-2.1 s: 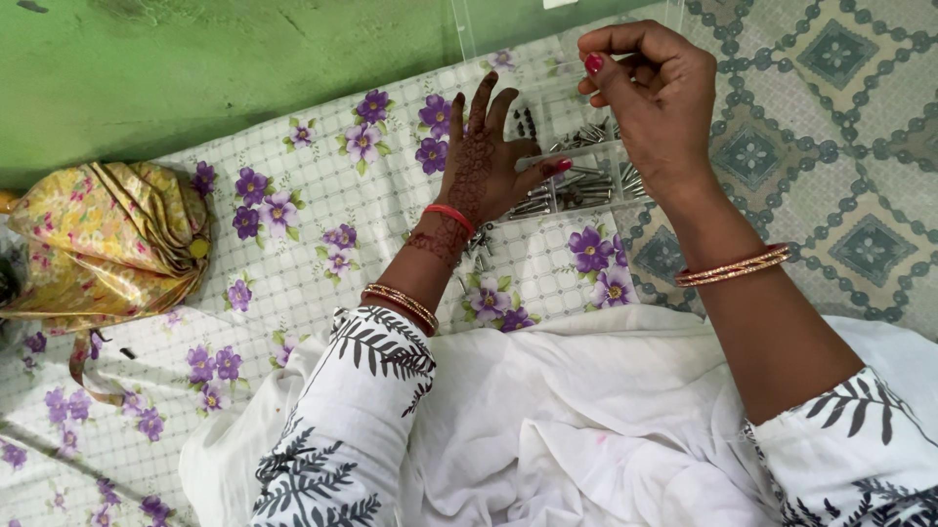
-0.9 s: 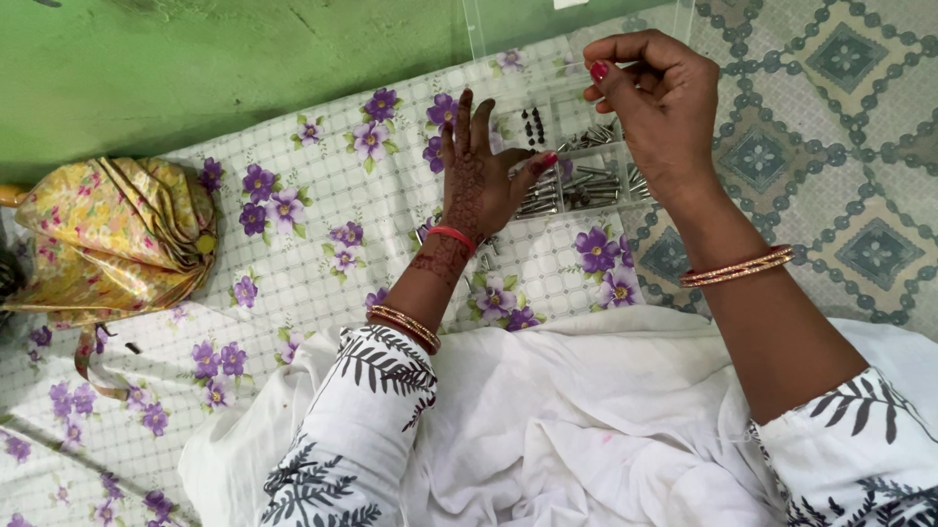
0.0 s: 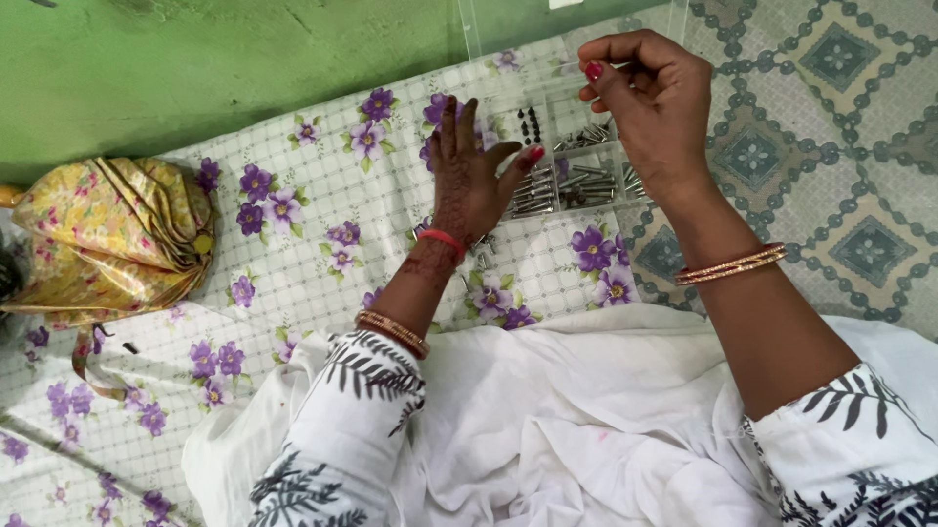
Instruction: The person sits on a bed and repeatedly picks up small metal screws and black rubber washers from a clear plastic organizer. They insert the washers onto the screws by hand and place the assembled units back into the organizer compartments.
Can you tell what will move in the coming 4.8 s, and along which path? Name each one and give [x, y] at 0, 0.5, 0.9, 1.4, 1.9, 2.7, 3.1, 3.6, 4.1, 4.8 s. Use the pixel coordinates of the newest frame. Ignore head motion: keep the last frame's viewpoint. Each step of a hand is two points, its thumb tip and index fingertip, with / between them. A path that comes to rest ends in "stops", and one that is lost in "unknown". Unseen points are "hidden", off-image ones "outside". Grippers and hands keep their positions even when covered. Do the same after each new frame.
left hand: [532, 160]/[515, 149] [450, 244]/[434, 228] [447, 239]/[431, 233] [447, 244]/[431, 237] [430, 248]/[418, 228] [441, 236]/[456, 216] [455, 241]/[447, 236] [451, 241]/[448, 232] [456, 242]/[461, 232] [464, 196]/[467, 185]
right hand: [595, 64]/[588, 58] [576, 157]/[551, 147] [573, 195]/[537, 170] [565, 201]/[528, 175] [568, 191]/[530, 168] [510, 179]/[490, 170] [499, 184]/[483, 176] [494, 195]/[478, 187] [490, 197]/[477, 190] [473, 196]/[462, 179]

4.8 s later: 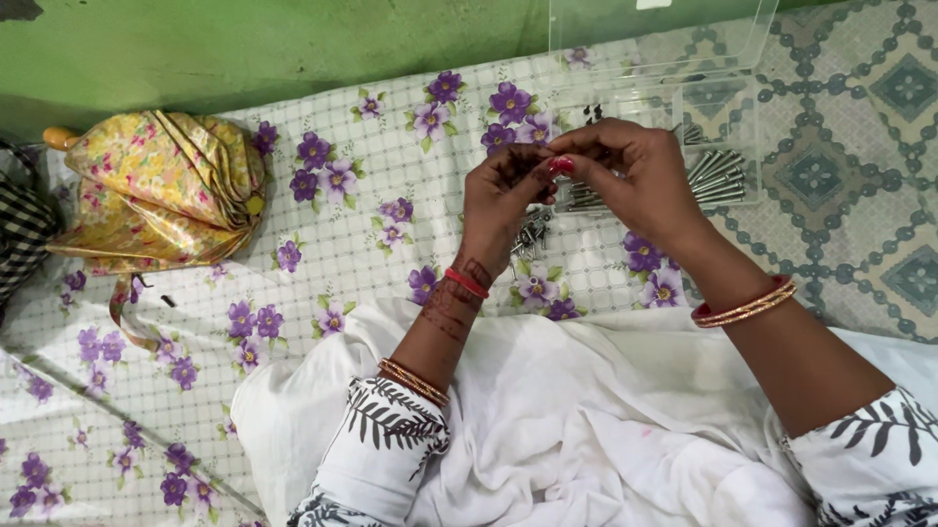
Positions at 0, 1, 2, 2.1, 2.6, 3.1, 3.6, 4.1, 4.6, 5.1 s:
small black screw: [550, 158] [552, 154] [589, 129] [594, 133] [604, 124] [596, 136] hidden hidden hidden hidden
left hand: [547, 166]/[549, 156] [544, 160]/[541, 140] [576, 131]/[575, 117] [583, 135]/[582, 117] [588, 127]/[591, 113] [560, 164]/[550, 136] [498, 209]/[491, 202] [497, 210]/[489, 202] [482, 213]/[481, 204] [498, 239]/[493, 231]
right hand: [565, 164]/[555, 147] [567, 154]/[563, 146] [605, 122]/[601, 126] [606, 120]/[604, 123] [614, 124]/[613, 124] [608, 135]/[609, 129] [592, 160]/[596, 154] [590, 162]/[593, 155] [602, 153]/[603, 148] [609, 151]/[613, 140]

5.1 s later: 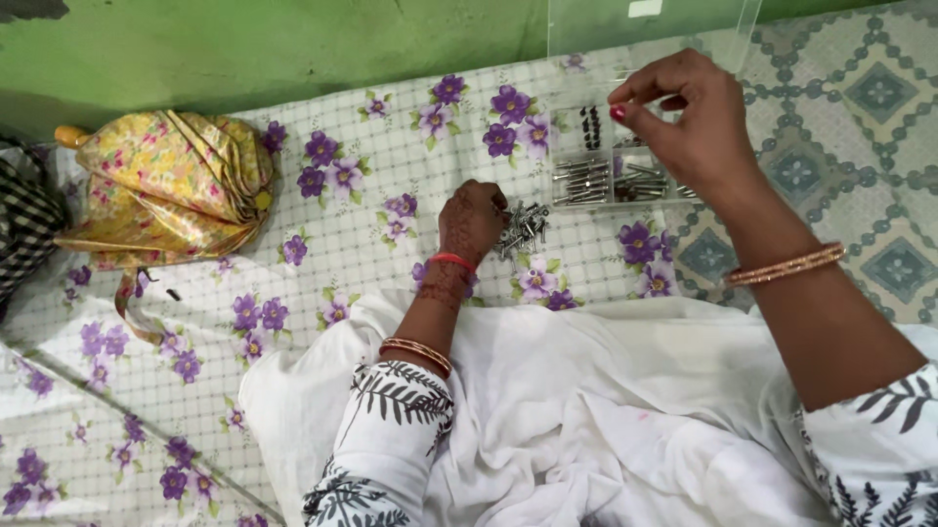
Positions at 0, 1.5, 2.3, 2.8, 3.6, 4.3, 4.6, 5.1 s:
small black screw: hidden hidden [562, 142] [567, 138] [567, 134] [566, 137] [567, 132] [615, 102]
left hand: [503, 214]/[498, 206] [505, 204]/[503, 200] [557, 145]/[555, 131] [557, 143]/[554, 131] [555, 143]/[554, 128] [555, 142]/[556, 129] [554, 140]/[555, 124] [549, 163]/[543, 153]
right hand: [620, 110]/[624, 99] [589, 195]/[582, 176] [580, 145]/[573, 143] [580, 142]/[571, 138] [582, 135]/[574, 138] [581, 134]/[574, 135] [576, 136]/[573, 134] [628, 98]/[628, 91]

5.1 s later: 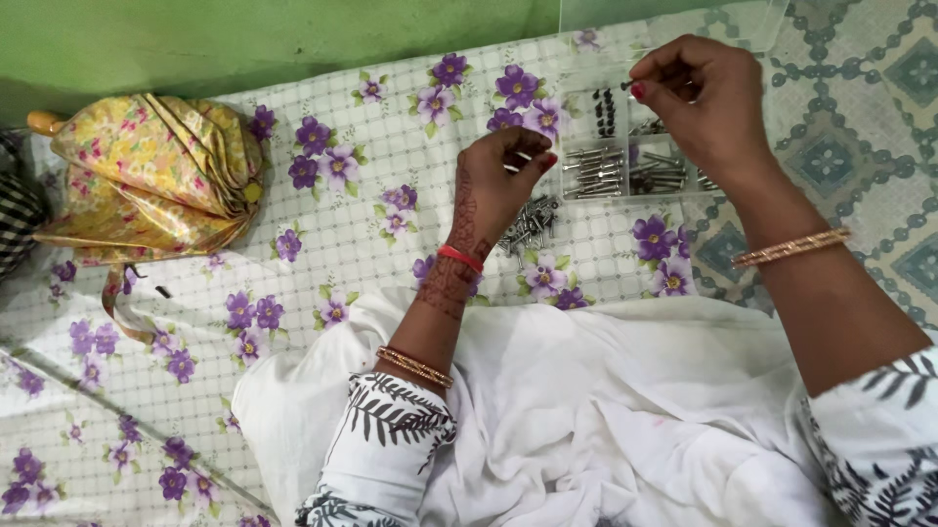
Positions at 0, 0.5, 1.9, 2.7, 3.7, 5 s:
small black screw: [626, 85] [595, 91] [597, 89] [606, 90] stops
left hand: [555, 151]/[548, 141] [546, 166]/[535, 155] [548, 173]/[536, 160] [518, 197]/[522, 188] [542, 177]/[545, 176] [579, 141]/[583, 129]
right hand: [640, 81]/[639, 74] [601, 93]/[601, 89] [608, 83]/[608, 80] [639, 147]/[638, 135] [607, 160]/[603, 147] [607, 143]/[603, 132]

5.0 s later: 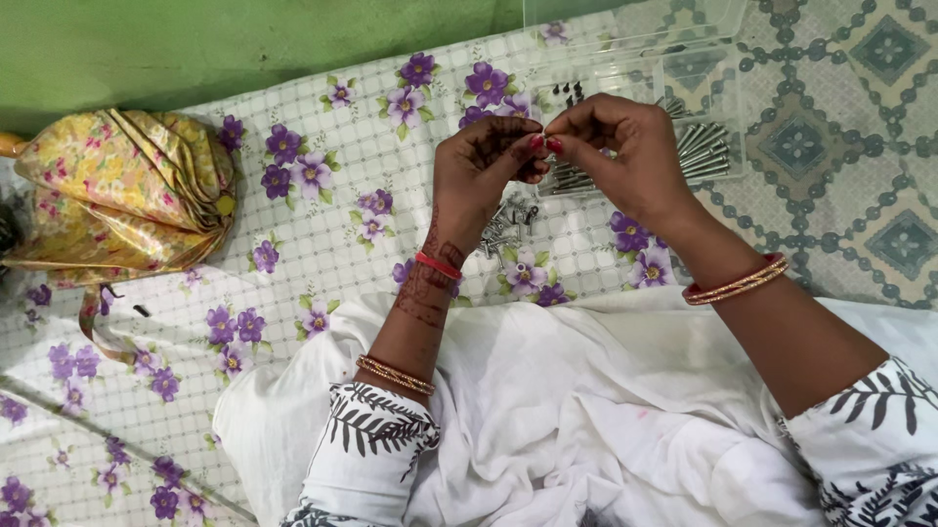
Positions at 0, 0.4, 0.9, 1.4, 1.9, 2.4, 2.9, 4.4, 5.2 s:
small black screw: [544, 135] [547, 137] [545, 138] [584, 89] [555, 101] hidden hidden hidden hidden
left hand: [529, 142]/[533, 131] [531, 149]/[533, 134] [532, 146]/[534, 135] [517, 137]/[513, 119] [509, 132]/[508, 120] [511, 133]/[508, 121] [514, 153]/[507, 148] [495, 196]/[489, 185] [538, 148]/[546, 137]
right hand: [556, 144]/[552, 133] [560, 137]/[551, 136] [555, 141]/[548, 135] [595, 93]/[595, 93] [565, 102]/[566, 101] [569, 97]/[567, 100] [591, 79]/[593, 76] [580, 157]/[573, 150] [566, 152]/[561, 142]

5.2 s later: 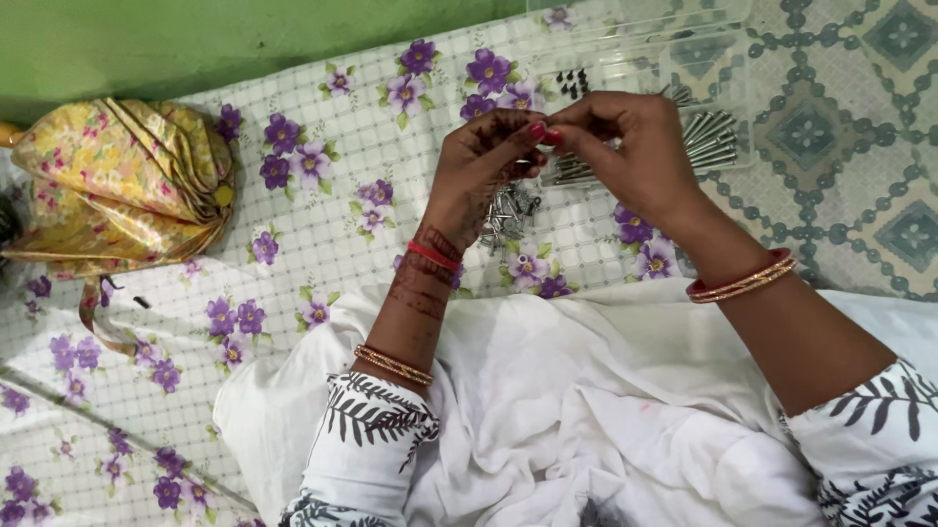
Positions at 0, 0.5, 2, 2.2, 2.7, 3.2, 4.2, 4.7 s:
small black screw: [545, 126] [541, 121] [547, 121] [545, 119] [547, 121] [573, 81] [557, 81] hidden
left hand: [528, 131]/[537, 121] [530, 124]/[532, 110] [530, 125]/[536, 116] [531, 127]/[535, 111] [535, 130]/[535, 109] [525, 117]/[511, 75] [505, 113]/[503, 90] [528, 217]/[483, 153]
right hand: [556, 135]/[552, 124] [550, 128]/[550, 122] [553, 127]/[553, 115] [554, 122]/[554, 111] [558, 123]/[553, 110] [584, 88]/[586, 82] [566, 93]/[570, 91] [613, 99]/[622, 73]

